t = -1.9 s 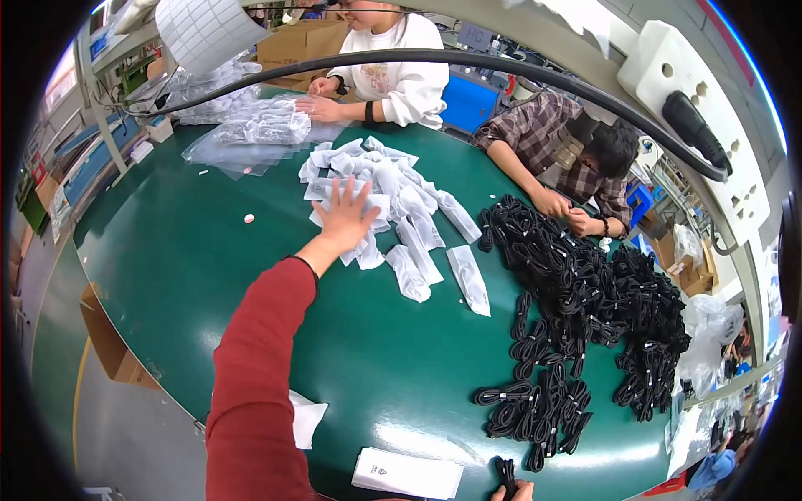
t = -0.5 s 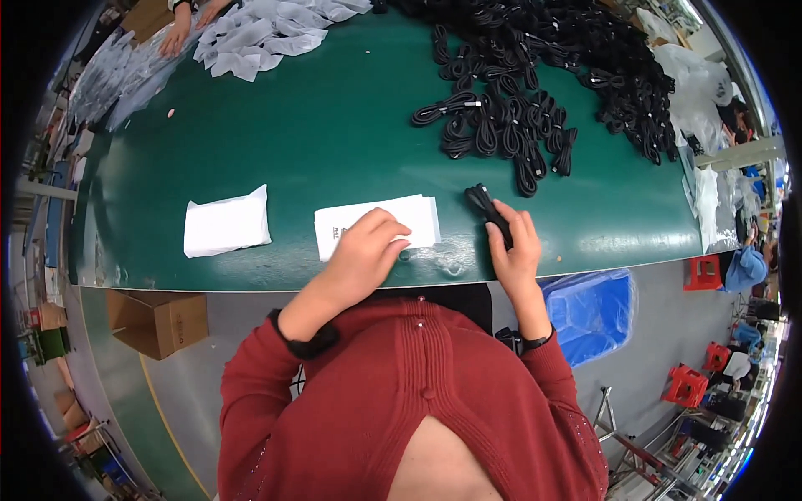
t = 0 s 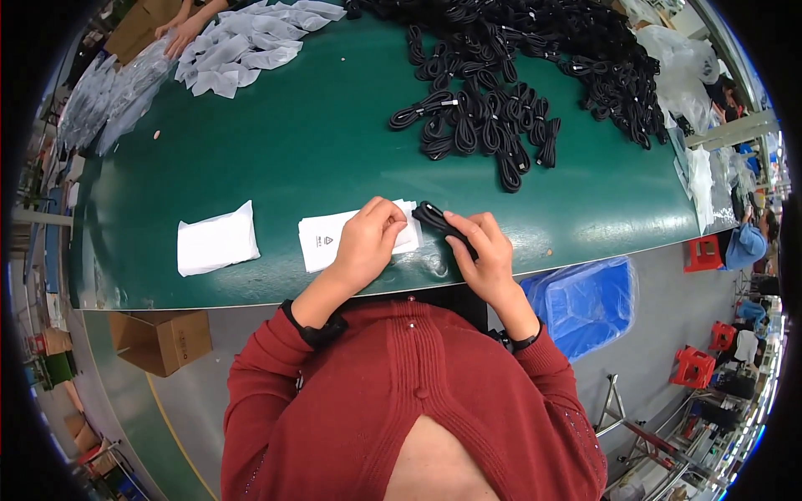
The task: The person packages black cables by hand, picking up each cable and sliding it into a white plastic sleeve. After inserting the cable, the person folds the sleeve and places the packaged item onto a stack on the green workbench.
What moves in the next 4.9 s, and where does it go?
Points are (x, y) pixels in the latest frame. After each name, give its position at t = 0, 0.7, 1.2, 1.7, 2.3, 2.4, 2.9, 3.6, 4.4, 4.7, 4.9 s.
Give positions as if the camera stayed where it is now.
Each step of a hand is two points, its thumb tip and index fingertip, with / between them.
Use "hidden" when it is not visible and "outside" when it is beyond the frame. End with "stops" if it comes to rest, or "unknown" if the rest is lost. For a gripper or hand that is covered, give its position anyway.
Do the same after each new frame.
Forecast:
coiled black cable: (444, 227) (433, 230) (423, 216) (413, 231) hidden hidden hidden hidden hidden hidden hidden
white plastic sleeve: (338, 235) (366, 229) (381, 226) (390, 225) (383, 173) (352, 133) (289, 93) stops
coiled black cable: (508, 169) (508, 169) (508, 169) (508, 169) (508, 169) (511, 155) (518, 188) (442, 245) hidden hidden hidden
white plastic sleeve: hidden hidden hidden hidden (372, 234) (372, 234) (372, 234) (359, 208) (320, 121) (330, 90) (330, 90)
coiled black cable: hidden hidden hidden hidden hidden hidden hidden (521, 148) (523, 146) (520, 165) (498, 194)
white plastic sleeve: hidden hidden hidden hidden hidden hidden hidden hidden (356, 234) (356, 234) (339, 234)
left hand: (401, 224)/(399, 221) (406, 226)/(403, 220) (398, 204)/(394, 206) (392, 198)/(387, 198) (356, 131)/(363, 131) (316, 91)/(328, 89) (403, 231)/(402, 220) (402, 235)/(399, 230) (293, 105)/(299, 100) (393, 221)/(390, 202) (403, 233)/(401, 224)
right hand: (455, 239)/(451, 213) (431, 237)/(425, 215) (418, 229)/(427, 207) (423, 243)/(434, 240) (448, 192)/(459, 165) (487, 177)/(499, 156) (519, 207)/(520, 198) (466, 254)/(458, 238) (509, 153)/(519, 136) (526, 174)/(529, 166) (517, 201)/(508, 197)

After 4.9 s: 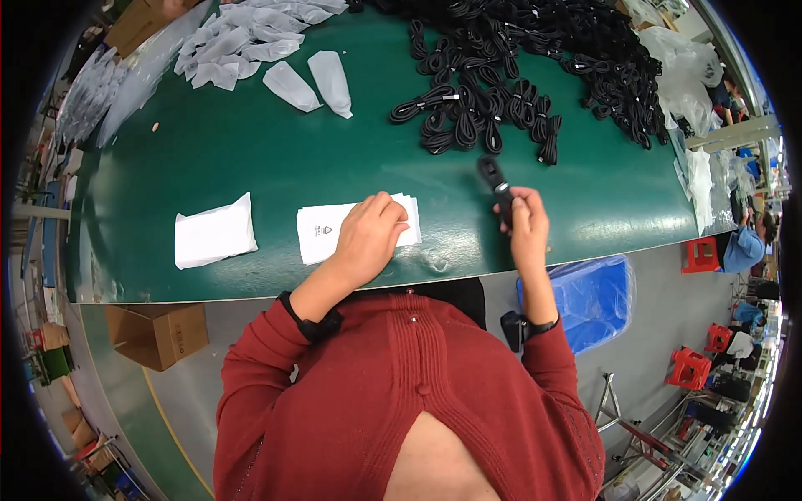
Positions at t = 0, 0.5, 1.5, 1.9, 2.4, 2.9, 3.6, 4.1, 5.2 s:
coiled black cable: (497, 190) (440, 234) (405, 196) hidden hidden hidden hidden hidden hidden
white plastic sleeve: (338, 228) (343, 222) (395, 202) (308, 100) (307, 115) stops
coiled black cable: hidden (492, 136) (492, 136) (488, 121) (453, 215) (450, 232) (435, 242) hidden hidden
white plastic sleeve: hidden hidden hidden (366, 226) (341, 228) (338, 227) (346, 230) (322, 137) (310, 175)
coiled black cable: hidden hidden hidden (458, 139) (458, 139) (458, 139) (458, 139) (453, 137) (442, 234)
white plastic sleeve: hidden hidden hidden hidden hidden hidden hidden (360, 228) (338, 229)
left hand: (402, 228)/(401, 218) (397, 221)/(395, 220) (386, 180)/(383, 177) (329, 137)/(325, 120) (404, 227)/(398, 221) (397, 229)/(394, 225) (407, 236)/(405, 233) (286, 112)/(288, 105) (399, 222)/(396, 221)
right hand: (517, 198)/(508, 194) (464, 238)/(459, 229) (421, 206)/(425, 173) (487, 146)/(487, 129) (477, 240)/(475, 222) (475, 253)/(470, 236) (445, 254)/(437, 230) (449, 150)/(449, 133) (461, 248)/(466, 237)

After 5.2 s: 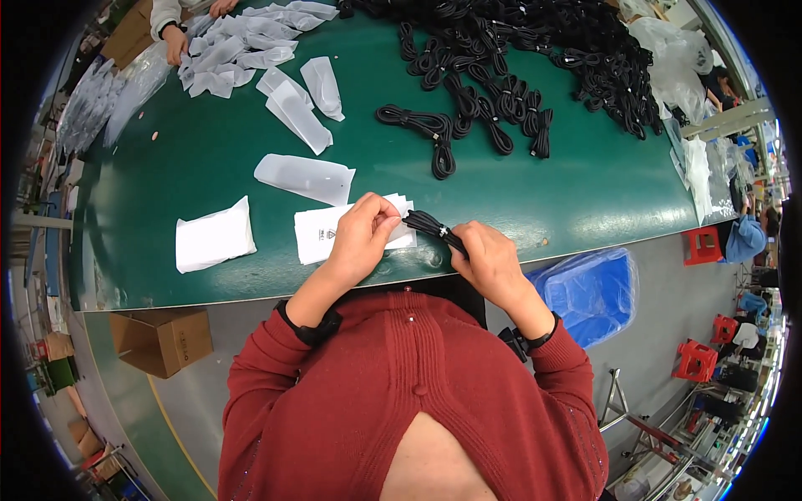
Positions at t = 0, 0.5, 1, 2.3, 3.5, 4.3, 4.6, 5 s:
white plastic sleeve: (333, 229) (348, 218) (319, 134) (336, 117) stops
coiled black cable: (442, 152) (442, 152) (457, 156) (408, 200) hidden hidden hidden hidden
white plastic sleeve: hidden hidden (359, 226) (381, 223) (322, 137) stops
coiled black cable: (410, 119) (410, 119) (410, 119) (410, 119) (441, 244) (400, 157) hidden hidden
white plastic sleeve: hidden hidden hidden hidden (340, 224) (384, 175) (366, 161) (334, 100)
left hand: (393, 220)/(391, 219) (404, 225)/(399, 222) (337, 150)/(332, 132) (386, 202)/(383, 197) (394, 230)/(391, 226) (379, 164)/(379, 168) (328, 110)/(337, 109) (385, 217)/(383, 202)
right hand: (456, 244)/(460, 232) (432, 243)/(425, 208) (459, 175)/(465, 156) (424, 221)/(425, 182) (464, 247)/(457, 238) (420, 186)/(416, 154) (433, 156)/(433, 136) (501, 155)/(507, 143)

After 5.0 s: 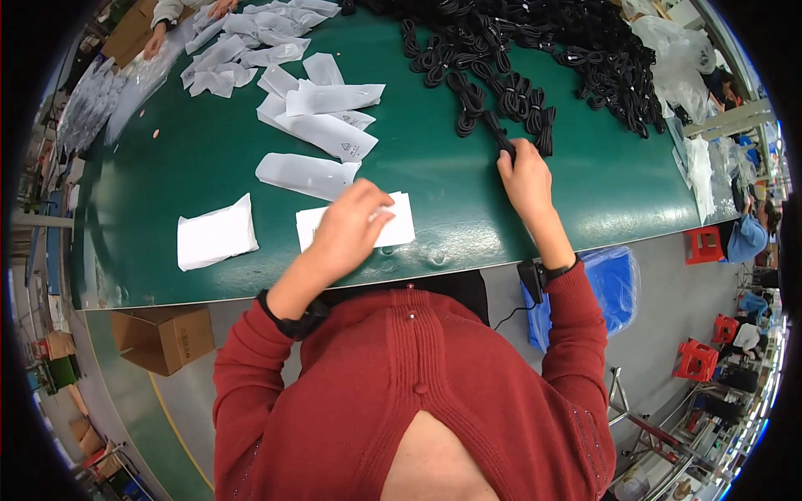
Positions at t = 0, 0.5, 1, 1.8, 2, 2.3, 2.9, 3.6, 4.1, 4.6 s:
white plastic sleeve: (307, 175) (307, 175) (307, 175) (307, 175) (307, 175) (289, 168) (271, 95) (262, 86) stops
coiled black cable: (501, 138) (445, 223) (429, 238) (402, 182) hidden hidden hidden hidden hidden hidden
white plastic sleeve: (351, 225) (333, 227) (345, 223) (390, 198) (385, 188) (330, 120) hidden hidden hidden hidden
coiled black cable: hidden hidden hidden hidden hidden hidden (408, 41) (399, 94) (412, 150) (440, 230)
left hand: (387, 214)/(385, 200) (392, 221)/(388, 216) (401, 225)/(398, 222) (386, 173)/(386, 175) (372, 150)/(377, 151) (348, 181)/(357, 135) (337, 116)/(355, 83) (316, 147)/(314, 124) (403, 227)/(400, 219) (392, 215)/(388, 210)
right hand: (503, 153)/(509, 141) (469, 237)/(461, 220) (451, 247)/(435, 227) (414, 213)/(414, 189) (410, 191)/(406, 176) (453, 130)/(461, 105) (406, 91)/(407, 56) (405, 128)/(407, 100) (429, 168)/(430, 148) (467, 245)/(459, 225)

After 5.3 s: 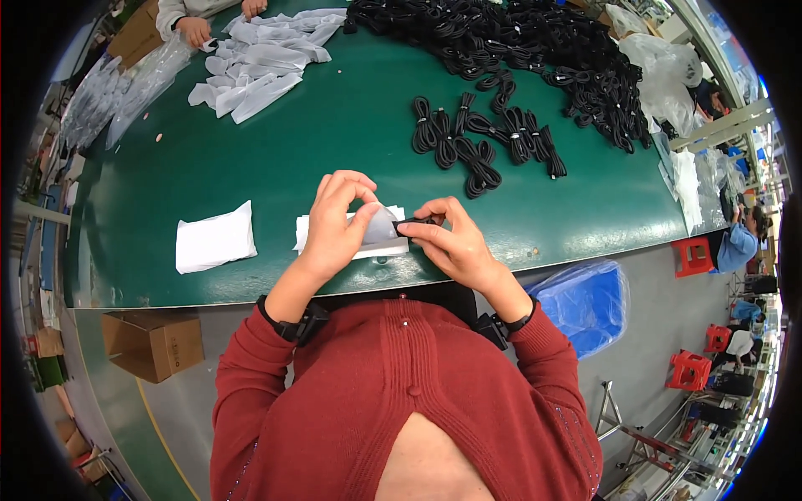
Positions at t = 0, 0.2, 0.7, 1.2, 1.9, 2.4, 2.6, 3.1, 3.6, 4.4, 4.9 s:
coiled black cable: (411, 227) (396, 208) hidden hidden hidden hidden hidden hidden hidden hidden hidden
white plastic sleeve: (373, 227) (373, 213) (280, 94) stops
coiled black cable: (476, 163) (476, 163) (487, 160) (436, 235) (419, 230) hidden hidden hidden hidden hidden hidden
white plastic sleeve: hidden hidden (362, 233) (331, 236) (385, 237) (393, 220) (368, 162) (315, 111) stops
coiled black cable: (477, 179) (477, 179) (477, 179) (477, 179) (477, 179) (477, 179) (477, 179) (472, 191) (431, 240) (395, 183) hidden
white plastic sleeve: hidden hidden hidden hidden hidden hidden (356, 235) (356, 235) (335, 228) (385, 197) (293, 130)
coiled black cable: (444, 139) (444, 139) (444, 139) (444, 139) (444, 139) (444, 139) (444, 139) (444, 139) (444, 139) (444, 139) (453, 158)
left hand: (377, 210)/(371, 208) (366, 187)/(362, 184) (378, 209)/(377, 196) (386, 230)/(383, 227) (389, 225)/(384, 219) (385, 185)/(389, 191) (333, 131)/(338, 125) (391, 233)/(390, 224) (388, 232)/(383, 229) (374, 173)/(379, 169) (386, 224)/(386, 211)
right hand: (415, 238)/(407, 218) (405, 224)/(404, 194) (496, 176)/(499, 166) (460, 235)/(453, 229) (421, 246)/(414, 231) (403, 216)/(408, 198) (440, 181)/(449, 164) (488, 207)/(484, 198) (450, 246)/(440, 234) (406, 207)/(416, 176) (459, 178)/(465, 166)

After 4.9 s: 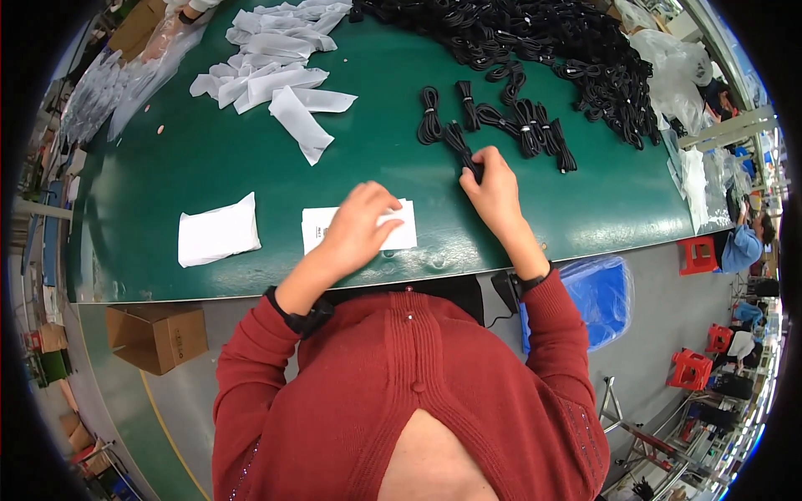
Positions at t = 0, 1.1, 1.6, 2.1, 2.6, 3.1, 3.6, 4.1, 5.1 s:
coiled black cable: (462, 150) (434, 232) hidden hidden hidden hidden hidden hidden hidden
white plastic sleeve: (351, 229) (344, 214) (387, 164) (306, 114) stops
coiled black cable: (429, 115) (429, 115) (429, 115) (437, 142) (443, 226) (437, 228) hidden hidden hidden
white plastic sleeve: hidden hidden (352, 232) (352, 232) (339, 233) (349, 224) (310, 118) (299, 127) (299, 127)
coiled black cable: (467, 105) (467, 105) (467, 105) (467, 105) (467, 105) (467, 105) (468, 103) (446, 173) (397, 196)
white plastic sleeve: hidden hidden hidden hidden hidden hidden (360, 231) (339, 231) (385, 205)
left hand: (393, 216)/(393, 203) (402, 225)/(399, 221) (359, 133)/(363, 131) (399, 223)/(397, 212) (395, 220)/(390, 216) (405, 226)/(404, 222) (289, 93)/(289, 85) (400, 225)/(399, 220) (376, 187)/(373, 184)
right hand: (468, 171)/(474, 158) (439, 240)/(428, 222) (420, 155)/(425, 117) (442, 152)/(448, 136) (451, 235)/(448, 216) (435, 229)/(430, 213) (471, 116)/(477, 95) (464, 192)/(467, 180) (427, 211)/(430, 188)

